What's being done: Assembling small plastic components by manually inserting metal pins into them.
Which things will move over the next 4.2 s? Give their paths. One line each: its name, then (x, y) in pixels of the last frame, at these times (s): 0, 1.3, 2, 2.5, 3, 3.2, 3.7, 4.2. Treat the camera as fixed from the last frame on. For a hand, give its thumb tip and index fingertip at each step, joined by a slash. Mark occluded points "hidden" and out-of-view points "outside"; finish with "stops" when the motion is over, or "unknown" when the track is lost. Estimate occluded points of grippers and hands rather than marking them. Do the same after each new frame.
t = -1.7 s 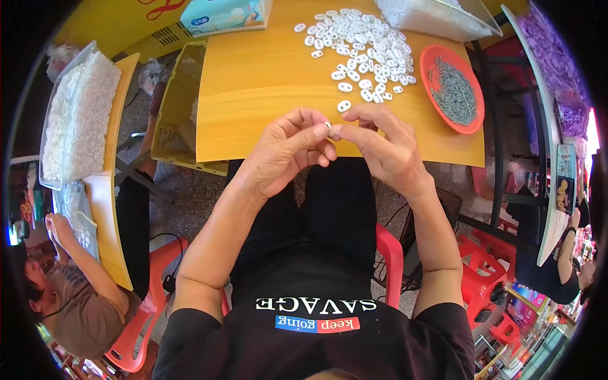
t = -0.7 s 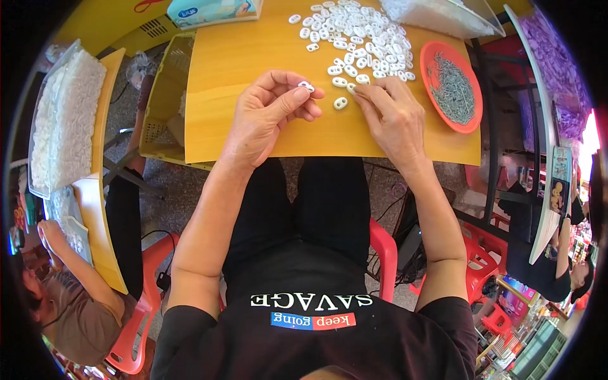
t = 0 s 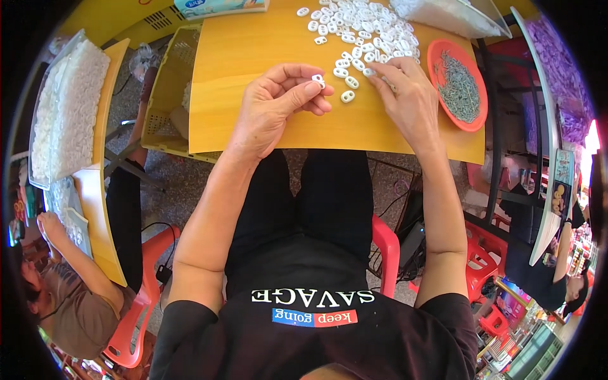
right hand: (376, 78)/(379, 70) (450, 77)/(448, 73) (444, 66)/(444, 65) (459, 60)/(455, 52) (342, 66)/(336, 68) (336, 67)/(331, 70) (334, 67)/(331, 70) (329, 69)/(330, 71)

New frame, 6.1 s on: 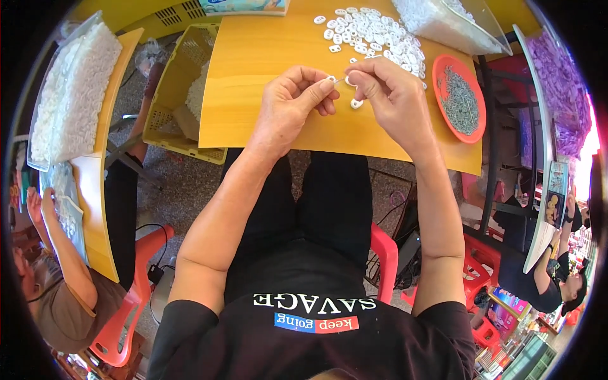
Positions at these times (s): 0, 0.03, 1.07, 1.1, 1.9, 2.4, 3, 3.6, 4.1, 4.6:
thin metal pin: (340, 80) (340, 80) hidden hidden (331, 73) (328, 73) (332, 74) (335, 77) (329, 74) (336, 78)
white oval plastic shell: (356, 103) (356, 103) (356, 103) (356, 103) (356, 103) (357, 92) (357, 78) (347, 77) (343, 77) (352, 78)
left hand: (330, 81)/(331, 83) (330, 81)/(330, 83) (324, 83)/(323, 83) (323, 83)/(323, 83) (322, 77)/(322, 77) (318, 76)/(320, 75) (319, 78)/(323, 77) (324, 80)/(328, 78) (318, 76)/(323, 73) (325, 80)/(327, 81)
right hand: (354, 79)/(355, 76) (356, 78)/(357, 74) (342, 79)/(347, 79) (341, 79)/(347, 79) (376, 65)/(373, 62) (359, 106)/(356, 97) (369, 76)/(355, 74) (358, 75)/(346, 72) (348, 80)/(346, 71) (359, 82)/(354, 68)

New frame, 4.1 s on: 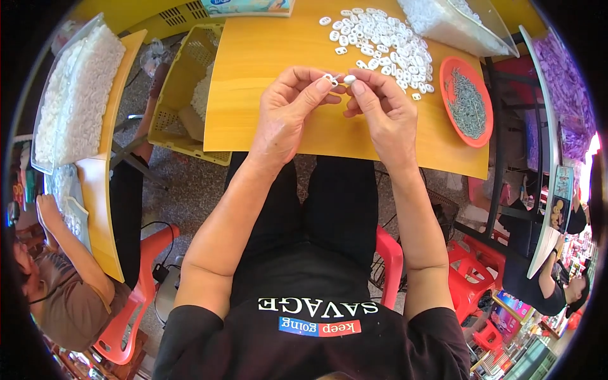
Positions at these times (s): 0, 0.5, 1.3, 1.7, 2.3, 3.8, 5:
small white two-hole plastic insert: (330, 80) (336, 83) (338, 87) (337, 85) (342, 85) (344, 114) hidden
white oval plastic shell: (350, 80) (359, 81) (354, 81) (353, 81) (346, 82) (345, 113) hidden
left hand: (324, 79)/(329, 76) (331, 84)/(333, 84) (338, 87)/(337, 89) (338, 87)/(334, 89) (339, 86)/(338, 89) (345, 116)/(364, 118) (337, 87)/(342, 76)
right hand: (355, 84)/(352, 74) (366, 85)/(361, 71) (362, 85)/(359, 72) (361, 83)/(357, 73) (353, 87)/(350, 76) (358, 124)/(373, 73) (361, 60)/(364, 59)

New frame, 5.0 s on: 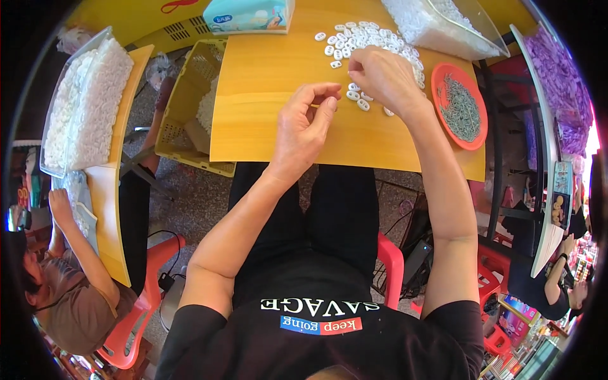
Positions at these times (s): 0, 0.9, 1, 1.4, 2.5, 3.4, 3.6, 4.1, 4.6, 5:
small white two-hole plastic insert: hidden (333, 90) (339, 91) (333, 110) (331, 117) (331, 113) (335, 104) (338, 98) stops
left hand: (333, 100)/(338, 89) (331, 94)/(331, 88) (333, 94)/(333, 89) (327, 115)/(328, 107) (326, 116)/(325, 110) (325, 112)/(326, 107) (330, 104)/(331, 99) (337, 103)/(337, 100) stops
right hand: (356, 72)/(360, 71) (345, 92)/(341, 88) (347, 93)/(344, 89) (344, 113)/(345, 110) (454, 91)/(450, 88) (451, 81)/(454, 78) (453, 76)/(450, 63) (356, 97)/(349, 93) (355, 91)/(349, 94) (356, 91)/(351, 93)

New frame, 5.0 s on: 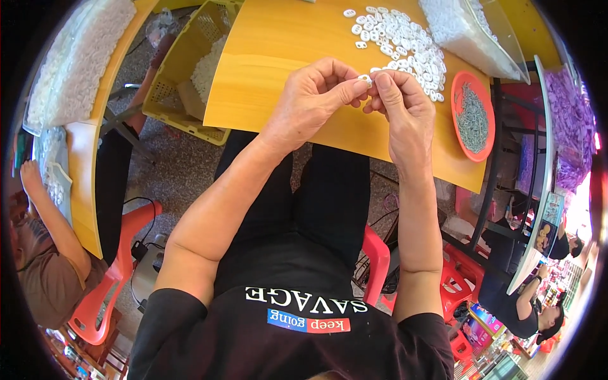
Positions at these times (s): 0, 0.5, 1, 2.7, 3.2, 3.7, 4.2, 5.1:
small white two-hole plastic insert: (365, 80) (360, 80) (359, 75) (351, 72) (344, 65) stops
thin metal pin: (371, 80) (369, 79) (366, 78) hidden (351, 61) (353, 62) stops
white oval plastic shell: (372, 81) (372, 81) (372, 81) (372, 81) (370, 74) (368, 67) (365, 60) (359, 74)
white oval plastic shell: (376, 72) (376, 72) (376, 72) (376, 72) (368, 67) (361, 60) stops
left hand: (363, 82)/(360, 85) (361, 84)/(358, 86) (358, 77)/(357, 81) (349, 73)/(346, 76) (340, 66)/(339, 67) (343, 67)/(342, 67) stops
right hand: (382, 76)/(373, 76) (371, 78)/(369, 81) (380, 71)/(378, 75) (388, 68)/(392, 67) (370, 82)/(377, 76) (371, 79)/(375, 73) (378, 62)/(373, 54) (362, 80)/(364, 65)

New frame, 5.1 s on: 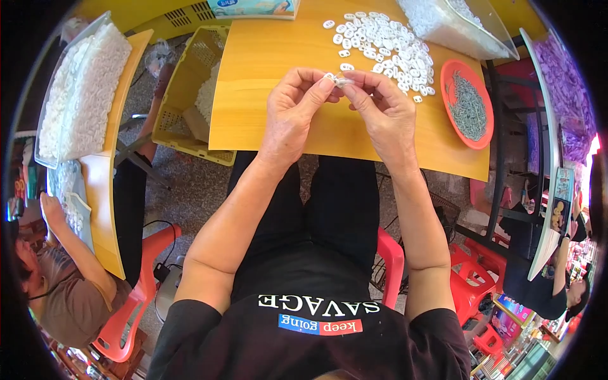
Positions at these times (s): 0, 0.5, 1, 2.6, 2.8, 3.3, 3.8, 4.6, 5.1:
small white two-hole plastic insert: (332, 78) (336, 82) (338, 83) (302, 88) (271, 67) hidden hidden hidden hidden
white oval plastic shell: (344, 83) (356, 75) (350, 77) (301, 87) (270, 67) hidden hidden hidden hidden
left hand: (328, 81)/(330, 78) (333, 83)/(334, 85) (337, 86)/(339, 85) (297, 88)/(318, 86) (273, 69)/(284, 59) (249, 59)/(241, 37) (335, 75)/(336, 65) (329, 81)/(329, 70) (322, 75)/(323, 65)
right hand: (347, 88)/(348, 73) (360, 77)/(353, 62) (358, 79)/(353, 68) (322, 95)/(327, 59) (342, 86)/(343, 60) (356, 69)/(357, 64) (353, 71)/(351, 68) (355, 65)/(355, 61) (342, 57)/(344, 53)

